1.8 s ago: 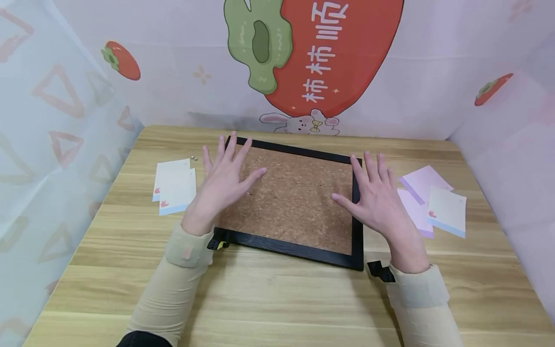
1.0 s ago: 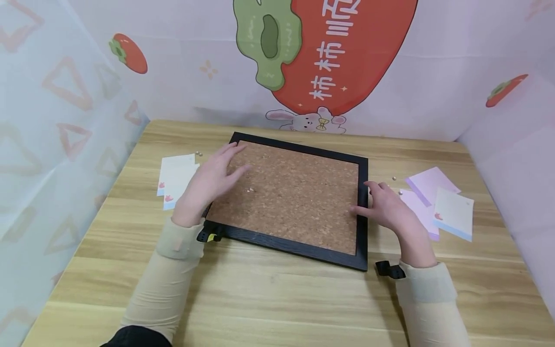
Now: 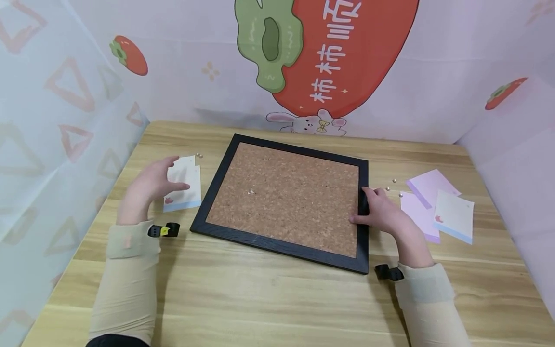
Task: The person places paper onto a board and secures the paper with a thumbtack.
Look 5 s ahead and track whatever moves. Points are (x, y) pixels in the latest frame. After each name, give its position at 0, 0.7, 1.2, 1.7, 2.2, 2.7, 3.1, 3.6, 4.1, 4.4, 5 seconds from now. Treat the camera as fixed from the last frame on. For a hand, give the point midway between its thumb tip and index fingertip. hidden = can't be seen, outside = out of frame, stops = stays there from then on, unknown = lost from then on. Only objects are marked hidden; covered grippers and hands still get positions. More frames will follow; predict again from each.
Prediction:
white note paper with blue edge: (183, 189) (183, 188) (184, 190) (186, 190) (186, 188) (187, 185) (186, 181) (187, 174) (188, 161) (203, 155) (234, 158)
left hand: (178, 171) (172, 181) (171, 185) (172, 186) (175, 185) (168, 175) (167, 182) (170, 171) (171, 159) (185, 154) (216, 151)

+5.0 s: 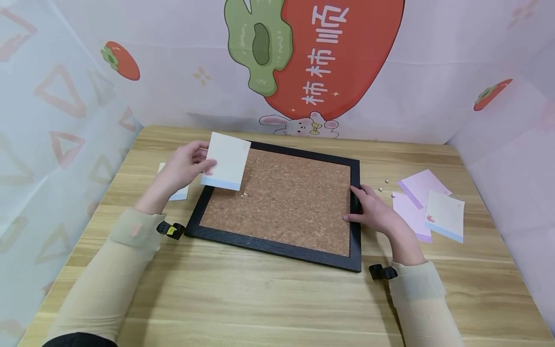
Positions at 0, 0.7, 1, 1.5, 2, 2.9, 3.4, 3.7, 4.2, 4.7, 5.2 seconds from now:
white note paper with blue edge: (226, 161) (238, 164) (239, 166) stops
left hand: (209, 154) (223, 155) (225, 153) (230, 168) (233, 173) stops

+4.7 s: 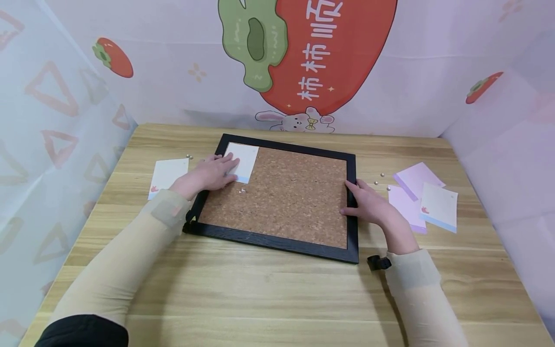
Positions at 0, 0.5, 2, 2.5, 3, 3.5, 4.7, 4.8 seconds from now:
small metal thumbtack: (389, 188) (389, 188) (388, 187) (388, 187) (388, 189) (388, 189) (372, 174) (370, 174)
right hand: (340, 195) (341, 194) (385, 188) (386, 188) (386, 190) (386, 191) (371, 173) (370, 173)

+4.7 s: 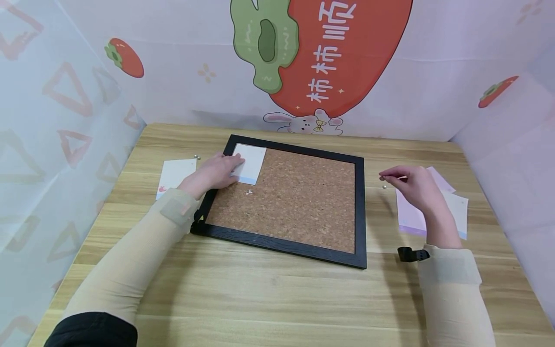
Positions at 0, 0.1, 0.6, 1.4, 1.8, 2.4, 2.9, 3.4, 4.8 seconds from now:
small metal thumbtack: (382, 178) (380, 178) (369, 181) (342, 182) (329, 184) (317, 189) (301, 186) (286, 184) (256, 162)
right hand: (381, 176) (380, 176) (366, 180) (340, 183) (325, 187) (312, 190) (296, 187) (280, 184) (250, 163)

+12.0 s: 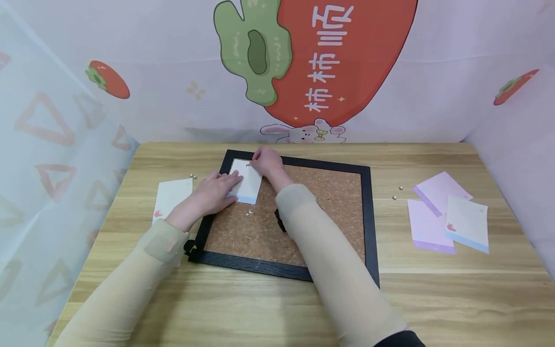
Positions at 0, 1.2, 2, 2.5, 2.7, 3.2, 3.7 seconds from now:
left hand: (235, 187) (234, 186) (234, 187) (233, 187) (225, 186) (190, 183) (157, 195)
right hand: (249, 160) (288, 184) (342, 214) (343, 219) stops

